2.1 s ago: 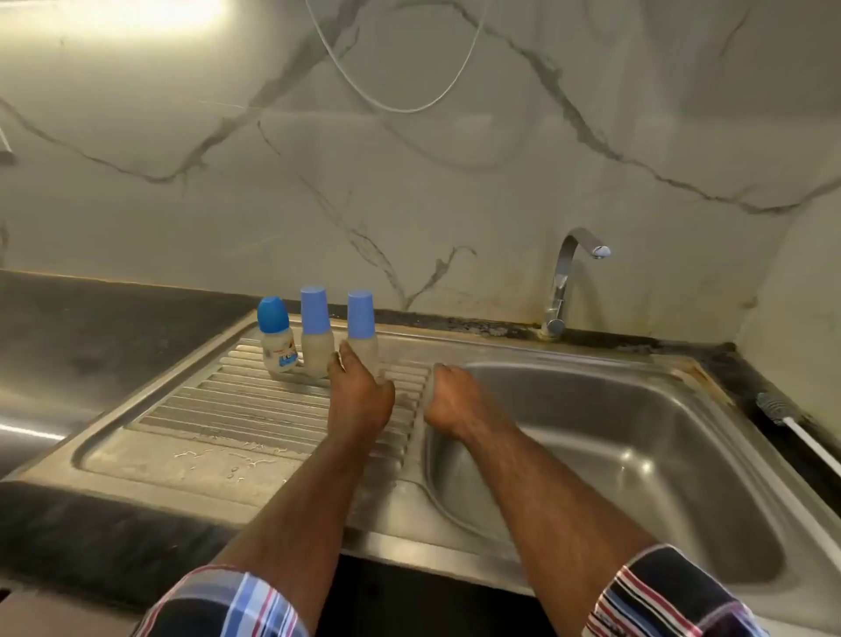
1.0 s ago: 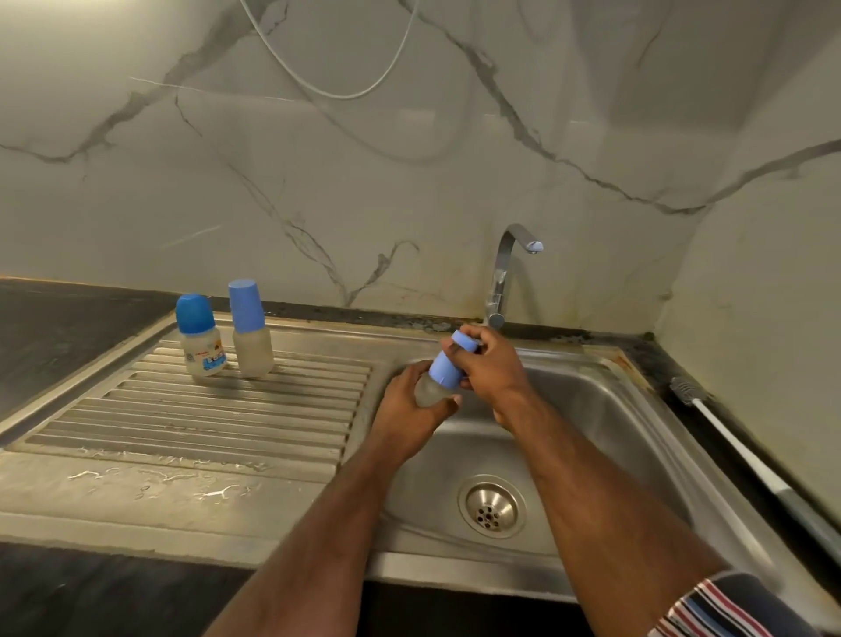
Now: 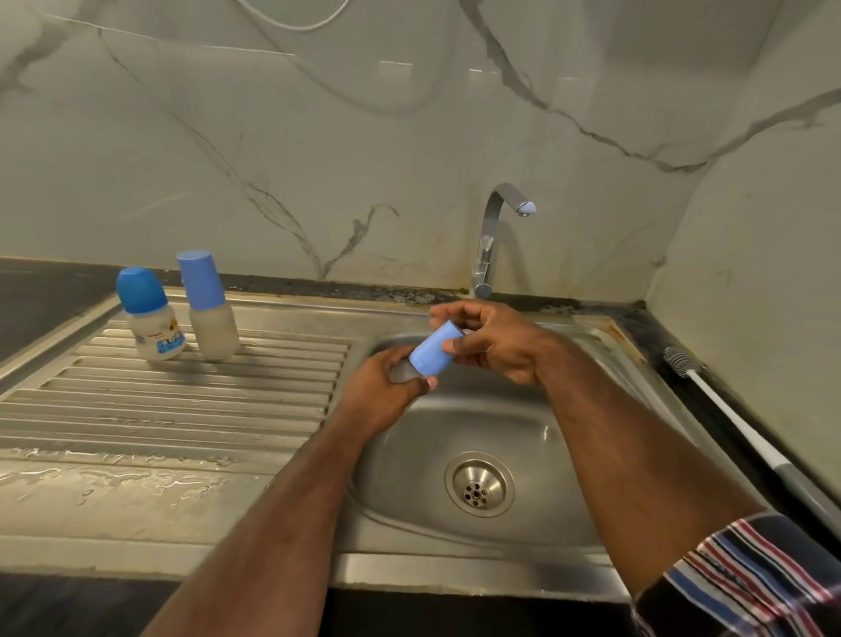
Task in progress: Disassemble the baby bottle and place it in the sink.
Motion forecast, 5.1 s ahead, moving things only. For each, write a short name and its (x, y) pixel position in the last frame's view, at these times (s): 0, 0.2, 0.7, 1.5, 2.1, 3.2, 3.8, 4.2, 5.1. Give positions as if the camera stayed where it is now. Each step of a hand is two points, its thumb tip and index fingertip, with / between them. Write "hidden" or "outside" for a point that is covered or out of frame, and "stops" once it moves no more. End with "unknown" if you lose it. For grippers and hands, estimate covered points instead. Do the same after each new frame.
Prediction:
clear baby bottle body: (403, 374) (404, 377) (404, 377) (407, 383) (400, 378) (404, 377) (419, 385) (419, 390) (413, 388)
light blue bottle cap: (440, 344) (441, 351) (442, 352) (448, 360) (461, 380) (425, 430) stops
light blue ring with nipple: (423, 361) (424, 365) (424, 367) (428, 372) (413, 346) (417, 345) (434, 346) (437, 355) (468, 337)
left hand: (432, 380)/(425, 351) (433, 380)/(429, 355) (435, 382)/(431, 355) (438, 388)/(431, 359) (419, 354)/(409, 338) (426, 380)/(407, 349) (434, 381)/(425, 358) (437, 387)/(424, 357) (425, 377)/(422, 352)
right hand: (439, 344)/(432, 321) (425, 336)/(440, 338) (441, 356)/(438, 342) (431, 349)/(445, 356) (470, 384)/(461, 365) (439, 358)/(427, 346) (433, 343)/(430, 321) (423, 353)/(428, 328) (468, 326)/(460, 328)

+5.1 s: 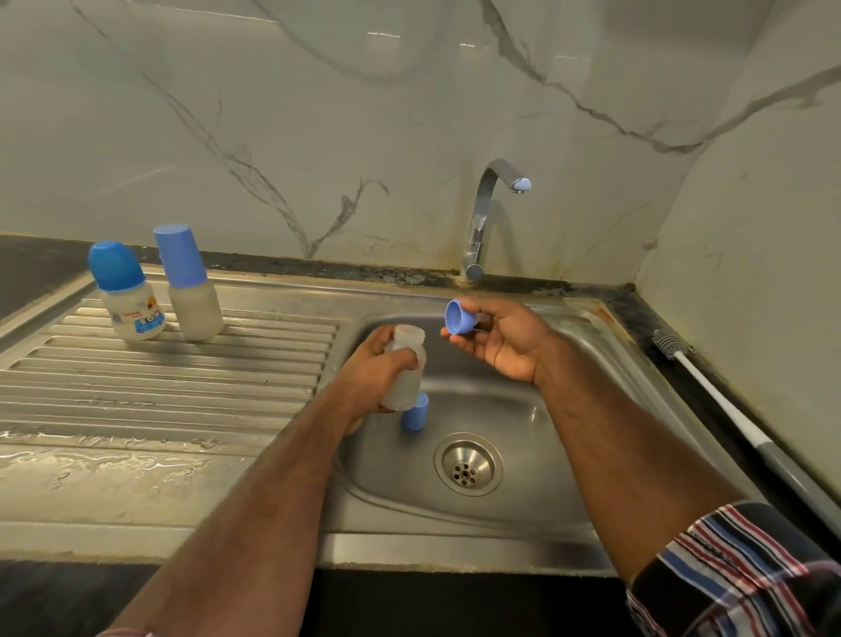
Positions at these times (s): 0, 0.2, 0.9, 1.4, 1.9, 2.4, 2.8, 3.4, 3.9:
clear baby bottle body: (403, 369) (401, 370) (399, 374) (394, 375) stops
light blue ring with nipple: (460, 318) (453, 320) (431, 334) (425, 336) (428, 342) (429, 339) (428, 338) (425, 352) (427, 349)
left hand: (416, 357)/(413, 332) (413, 356)/(410, 338) (435, 345)/(424, 326) (432, 346)/(416, 329) (435, 355)/(420, 334) (435, 348)/(421, 327) (434, 350)/(421, 330) (421, 350)/(409, 353) (425, 347)/(417, 346)
right hand: (460, 306)/(452, 308) (459, 308)/(451, 313) (449, 339)/(444, 325) (439, 341)/(435, 328) (440, 344)/(436, 334) (450, 345)/(439, 332) (449, 339)/(434, 329) (427, 336)/(419, 332) (425, 341)/(419, 334)

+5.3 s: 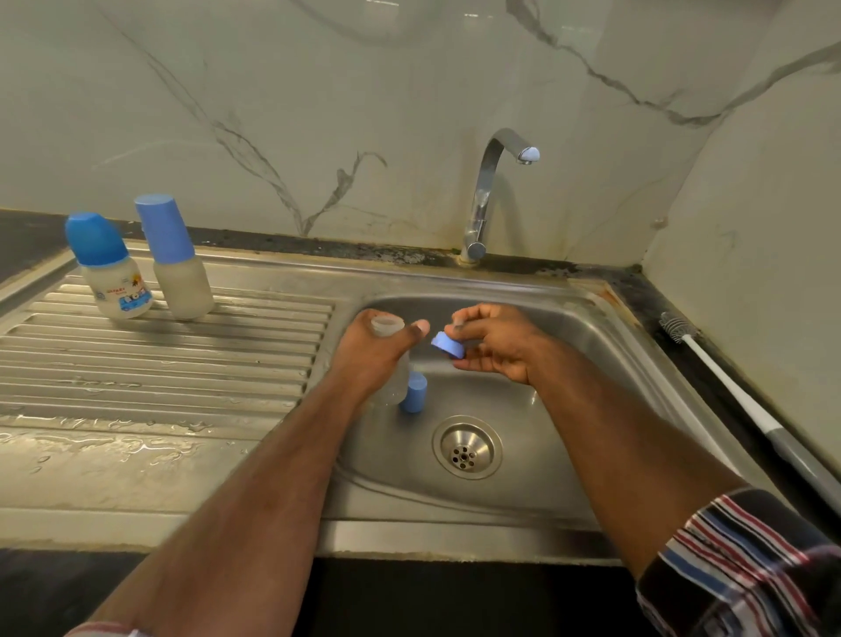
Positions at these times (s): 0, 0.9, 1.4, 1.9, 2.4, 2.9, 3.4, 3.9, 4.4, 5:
clear baby bottle body: (389, 363) (395, 348) (403, 355) (476, 379) (493, 390) stops
light blue ring with nipple: (448, 343) (450, 402) stops
clear baby bottle body: (185, 289) (185, 289) (185, 289) (185, 289) (185, 289) (185, 289) (185, 289) (185, 289) (185, 290) (280, 345)
light blue bottle cap: (163, 223) (163, 223) (163, 223) (163, 223) (163, 223) (163, 223) (163, 223) (163, 223) (162, 223) (267, 270)
light blue ring with nipple: (172, 253) (172, 253) (172, 253) (172, 253) (172, 253) (172, 253) (172, 253) (172, 253) (173, 254) (273, 307)
printed baby bottle body: (120, 289) (120, 289) (120, 289) (120, 289) (120, 289) (120, 289) (120, 289) (120, 289) (137, 290) (234, 338)
dark blue domed cap: (95, 238) (95, 238) (95, 238) (95, 238) (95, 238) (95, 238) (95, 238) (95, 238) (122, 239) (227, 280)
left hand: (426, 318)/(400, 323) (414, 339)/(397, 310) (413, 355)/(399, 330) (418, 364)/(417, 334) (424, 360)/(411, 329) (422, 357)/(407, 326) (359, 323)/(350, 302) (154, 310)/(133, 288) (150, 288)/(110, 264) (249, 342)/(212, 305)
right hand: (446, 335)/(450, 326) (462, 388)/(454, 388) (449, 370)/(421, 329) (482, 377)/(473, 351) (499, 395)/(499, 371) (498, 387)/(502, 346) (398, 364)/(398, 335) (212, 309)/(236, 258) (167, 291)/(205, 248) (261, 346)/(270, 312)

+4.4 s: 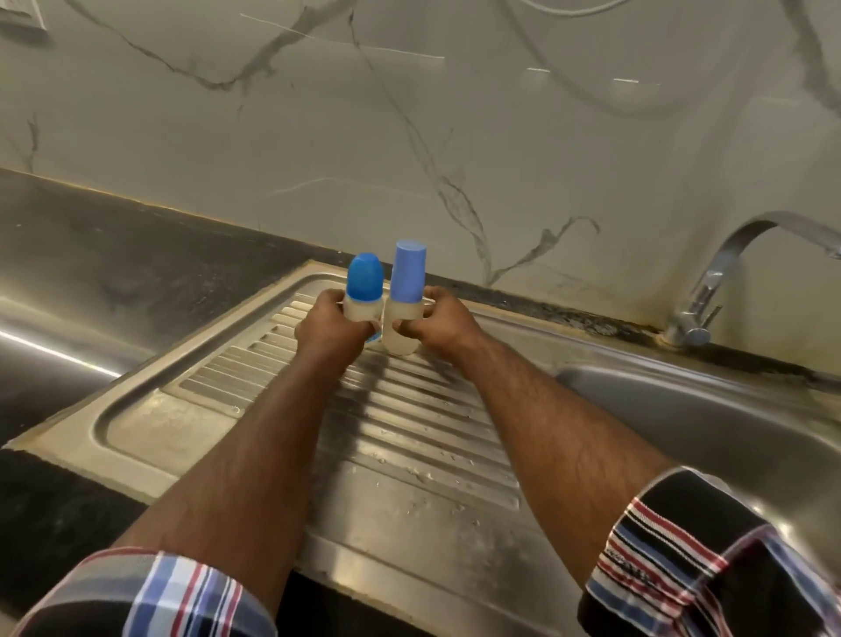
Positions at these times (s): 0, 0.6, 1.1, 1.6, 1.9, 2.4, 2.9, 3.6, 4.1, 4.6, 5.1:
clear baby bottle body: (403, 328) (513, 411) (625, 431) (630, 460) (624, 462) (697, 509) (702, 510) stops
light blue bottle cap: (409, 267) (552, 342) (753, 396) outside outside outside outside stops
light blue ring with nipple: (406, 294) (524, 372) (653, 408) (674, 450) (673, 451) (750, 502) (759, 510) (794, 527) (787, 517) (794, 530) (803, 526)
printed baby bottle body: (364, 320) (460, 390) stops
dark blue domed cap: (365, 274) (465, 332) (471, 337) stops
left hand: (378, 322)/(349, 293) (479, 399)/(441, 352) (676, 487)/(643, 401) (658, 492)/(649, 421) (653, 498)/(642, 425) (730, 552)/(705, 481) (730, 558)/(707, 490) (743, 558)/(729, 496) (740, 559)/(727, 510) (730, 557)/(721, 497) (737, 553)/(718, 491)
right hand: (393, 328)/(423, 290) (499, 409)/(504, 372) (618, 449)/(613, 404) (724, 452)/(707, 422) (757, 455)/(745, 421) outside/(810, 600) (832, 634)/(788, 575) (762, 512)/(747, 494) (763, 530)/(734, 494) (766, 514)/(755, 505) (798, 540)/(774, 500)

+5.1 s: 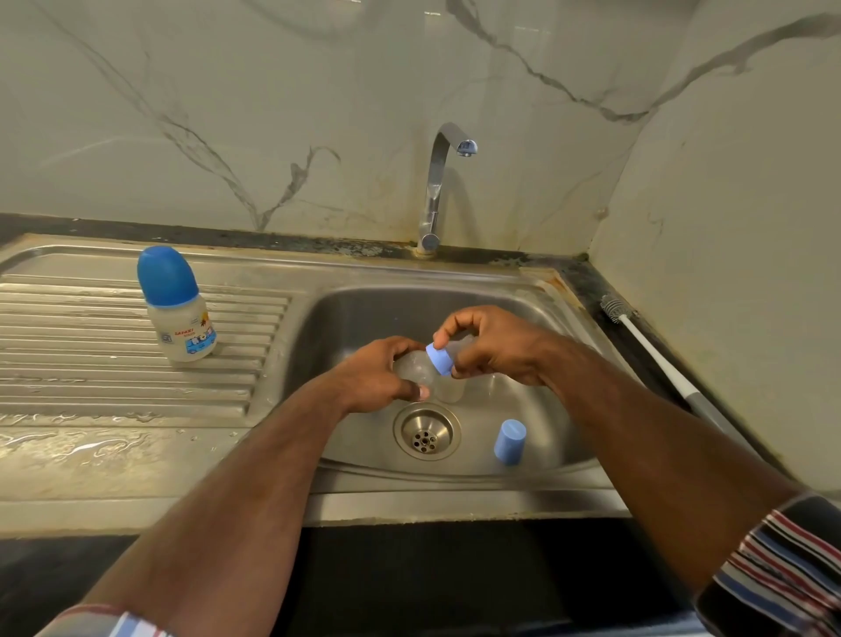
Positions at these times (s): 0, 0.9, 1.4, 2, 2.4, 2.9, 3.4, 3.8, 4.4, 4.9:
clear baby bottle body: (414, 368) (419, 365) (424, 368) (428, 369) (455, 368) (508, 377) (517, 365) (517, 396) (506, 402) (506, 402)
light blue ring with nipple: (442, 357) (497, 374) (501, 412) (499, 437) stops
left hand: (430, 393)/(426, 355) (427, 392)/(426, 348) (432, 394)/(430, 351) (434, 396)/(433, 353) (449, 383)/(434, 344) (438, 387)/(426, 350) (436, 385)/(424, 351) (434, 384)/(423, 350) (435, 383)/(423, 348) (370, 312)/(368, 303)
right hand: (459, 370)/(439, 347) (498, 378)/(497, 358) (517, 408)/(498, 403) (507, 397)/(478, 387) (455, 397)/(441, 363) (514, 392)/(508, 359) (505, 378)/(501, 327) (528, 412)/(503, 377) (537, 417)/(492, 366) (441, 358)/(430, 322)

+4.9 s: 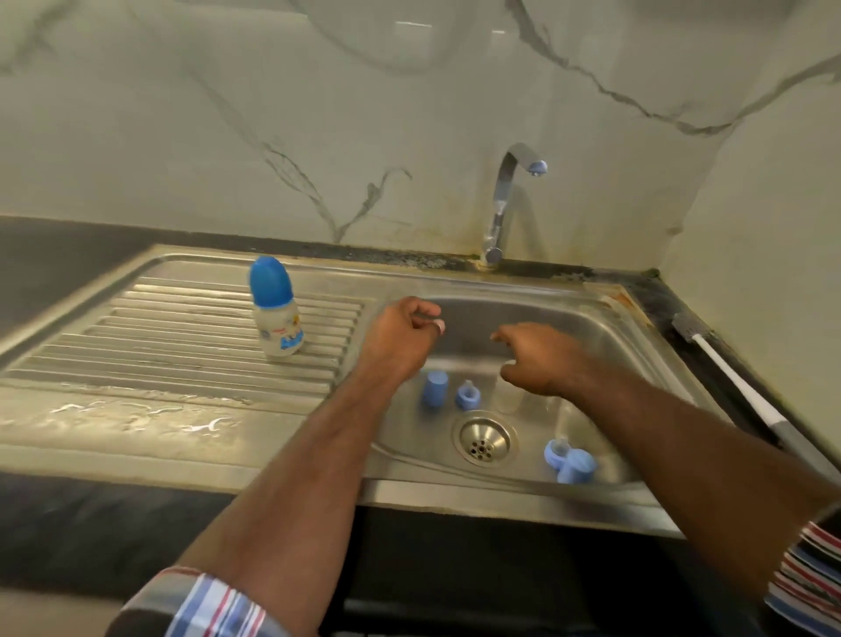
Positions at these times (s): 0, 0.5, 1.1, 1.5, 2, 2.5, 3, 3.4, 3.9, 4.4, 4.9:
printed baby bottle body: (279, 331) (259, 310) (360, 323) (417, 340) (420, 347) (421, 349) (422, 348) (415, 349) (413, 342) (418, 348) (426, 362)
dark blue domed cap: (269, 280) (249, 265) (384, 290) (451, 326) (454, 336) (455, 342) (455, 338) (508, 296) (448, 417) (428, 457) (432, 460)
sky blue ring with nipple: hidden hidden hidden hidden hidden hidden hidden (442, 335) (433, 325) (436, 330) (450, 351)
left hand: (441, 321)/(438, 312) (283, 323)/(231, 298) (364, 340)/(356, 280) (452, 358)/(436, 324) (451, 364)/(439, 334) (450, 364)/(438, 330) (452, 364)/(437, 332) (445, 361)/(434, 341) (443, 345)/(428, 323) (442, 362)/(425, 324) (439, 384)/(429, 342)
right hand: (505, 368)/(494, 332) (307, 334)/(312, 279) (365, 260)/(378, 267) (431, 320)/(442, 318) (434, 330)/(440, 330) (430, 322)/(446, 345) (439, 333)/(438, 323) (505, 317)/(489, 286) (461, 427)/(445, 398) (441, 460)/(419, 441) (426, 347)/(430, 344)

